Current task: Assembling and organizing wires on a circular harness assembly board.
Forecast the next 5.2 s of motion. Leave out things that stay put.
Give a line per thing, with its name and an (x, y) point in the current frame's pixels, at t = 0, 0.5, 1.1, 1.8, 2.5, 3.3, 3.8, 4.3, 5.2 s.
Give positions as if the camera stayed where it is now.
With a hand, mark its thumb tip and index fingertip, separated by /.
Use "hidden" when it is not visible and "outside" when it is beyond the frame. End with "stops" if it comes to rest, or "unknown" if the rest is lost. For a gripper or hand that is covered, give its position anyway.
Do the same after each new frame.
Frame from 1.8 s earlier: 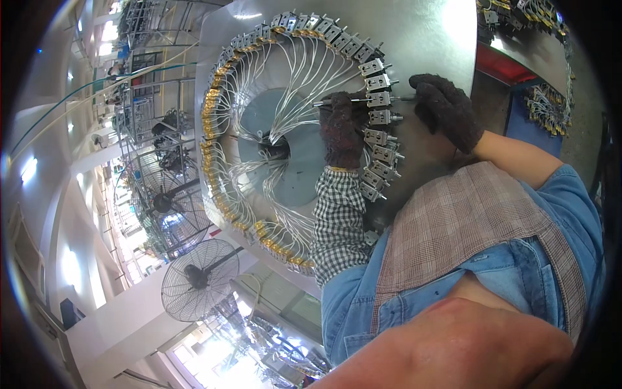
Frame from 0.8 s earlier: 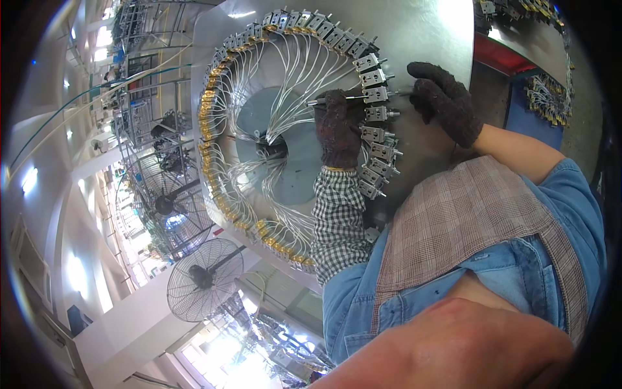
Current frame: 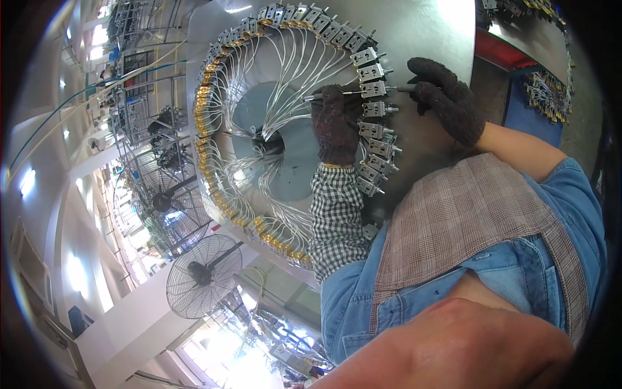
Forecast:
slim silver screwdriver with end cap: (331, 95) (331, 96) (326, 105) (332, 159) (318, 158) (269, 146) (262, 155) (272, 81) (305, 76)
gray-handled screwdriver: (407, 88) (408, 88) (412, 84) (379, 104) (364, 78) (346, 50) (333, 41) (327, 42) (378, 33)
left hand: (333, 89)/(338, 87) (330, 89)/(337, 86) (336, 114)/(334, 95) (332, 156)/(340, 150) (325, 161)/(316, 150) (279, 150)/(281, 143) (257, 152)/(256, 138) (275, 67)/(281, 64) (304, 71)/(313, 61)
right hand: (425, 83)/(413, 64) (423, 84)/(412, 65) (427, 84)/(416, 64) (396, 111)/(384, 87) (379, 104)/(365, 86) (356, 48)/(341, 37) (340, 37)/(332, 27) (339, 37)/(325, 25) (389, 21)/(377, 8)

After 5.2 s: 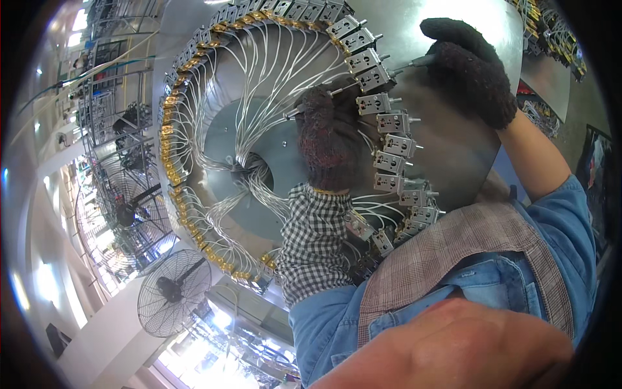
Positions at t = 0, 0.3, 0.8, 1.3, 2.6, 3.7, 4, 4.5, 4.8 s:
gray-handled screwdriver: (421, 62) (418, 61) (412, 62) (407, 61) stops
right hand: (441, 53)/(425, 32) (437, 49)/(419, 28) (428, 51)/(411, 28) (424, 36)/(405, 25) (417, 30)/(398, 19) (425, 43)/(406, 23) (422, 51)/(404, 30) (422, 38)/(404, 27) (428, 42)/(408, 20)

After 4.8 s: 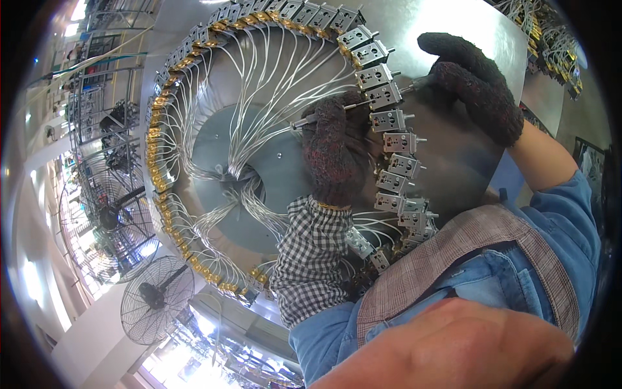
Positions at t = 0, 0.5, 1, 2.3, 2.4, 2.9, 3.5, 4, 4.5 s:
slim silver screwdriver with end cap: (329, 114) (325, 140) (328, 132) (329, 127) (329, 126) (329, 128) (331, 128) (327, 130) (345, 142)
gray-handled screwdriver: (422, 83) (436, 116) (427, 115) (425, 114) (425, 114) (426, 114) (427, 115) (435, 115) (441, 138)
left hand: (329, 110)/(349, 95) (323, 131)/(327, 122) (328, 125)/(341, 116) (328, 122)/(332, 111) (329, 123)/(332, 111) (331, 123)/(339, 112) (347, 126)/(349, 116) (329, 127)/(337, 117) (357, 139)/(357, 129)
right hand: (445, 68)/(426, 43) (461, 110)/(447, 83) (452, 108)/(438, 89) (451, 98)/(431, 97) (451, 98)/(432, 94) (452, 103)/(435, 87) (453, 102)/(435, 88) (458, 114)/(445, 89) (461, 138)/(453, 111)

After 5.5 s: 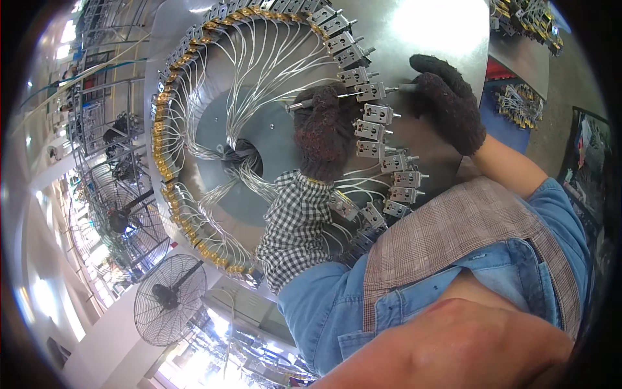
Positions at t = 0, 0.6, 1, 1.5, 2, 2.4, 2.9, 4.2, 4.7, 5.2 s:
slim silver screwdriver with end cap: (323, 100) (322, 99) (322, 100) (323, 99) (324, 100) (322, 106) (326, 118) (328, 109) stops
gray-handled screwdriver: (408, 88) (407, 87) (408, 86) (408, 86) (409, 86) (424, 104) (419, 120) (412, 114) stops
left hand: (327, 93)/(332, 87) (326, 91)/(333, 86) (327, 91)/(332, 86) (327, 91)/(336, 85) (325, 92)/(334, 88) (324, 103)/(333, 97) (331, 114)/(332, 105) (331, 104)/(334, 97) (328, 103)/(332, 93) (332, 103)/(336, 96)
right hand: (428, 77)/(415, 65) (428, 74)/(415, 65) (429, 77)/(415, 62) (427, 71)/(414, 63) (428, 75)/(416, 57) (447, 101)/(434, 82) (440, 117)/(430, 98) (432, 113)/(417, 104) (435, 109)/(417, 101) (436, 107)/(421, 97)

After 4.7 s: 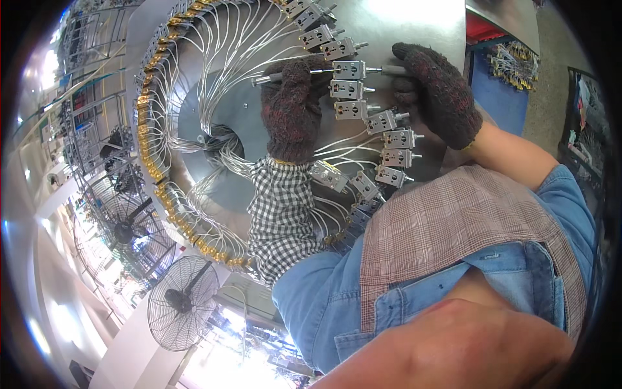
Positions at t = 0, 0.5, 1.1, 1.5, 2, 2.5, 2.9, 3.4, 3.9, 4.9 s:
slim silver screwdriver with end cap: (295, 75) (296, 75) (296, 75) (295, 76) (295, 77) (294, 77) (295, 77) (297, 77) (296, 75) (298, 99)
gray-handled screwdriver: (393, 70) (394, 69) (393, 70) (393, 71) (391, 70) (392, 71) (393, 72) (392, 71) (393, 71) (401, 88)
left hand: (295, 68)/(298, 59) (299, 67)/(304, 61) (293, 67)/(302, 60) (297, 68)/(302, 62) (300, 69)/(303, 63) (294, 71)/(297, 60) (293, 68)/(294, 60) (301, 69)/(302, 63) (296, 67)/(299, 61) (296, 95)/(301, 83)
right hand: (418, 59)/(397, 55) (418, 55)/(400, 50) (411, 58)/(393, 57) (412, 60)/(396, 58) (412, 58)/(392, 56) (416, 56)/(398, 49) (416, 60)/(397, 50) (410, 60)/(395, 61) (413, 58)/(394, 55) (424, 77)/(409, 62)

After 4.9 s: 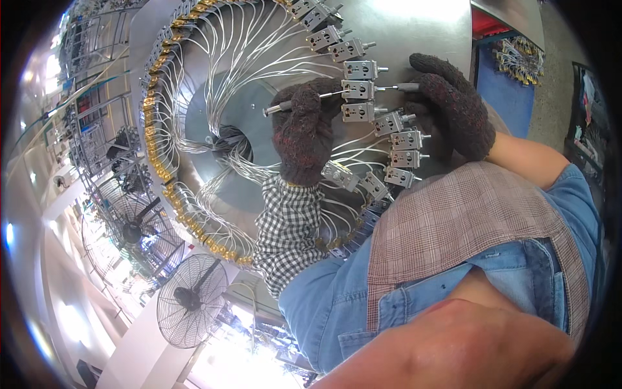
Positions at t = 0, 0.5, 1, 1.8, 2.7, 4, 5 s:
left hand: (303, 96)/(308, 84) (307, 92)/(309, 81) (306, 89)/(304, 79) (328, 92)/(320, 81) (308, 89)/(312, 79) (310, 91)/(309, 83) (296, 98)/(301, 90)
right hand: (431, 76)/(415, 60) (426, 81)/(409, 66) (423, 75)/(407, 66) (420, 77)/(403, 67) (425, 77)/(408, 65) (417, 98)/(404, 76) (427, 77)/(411, 65)

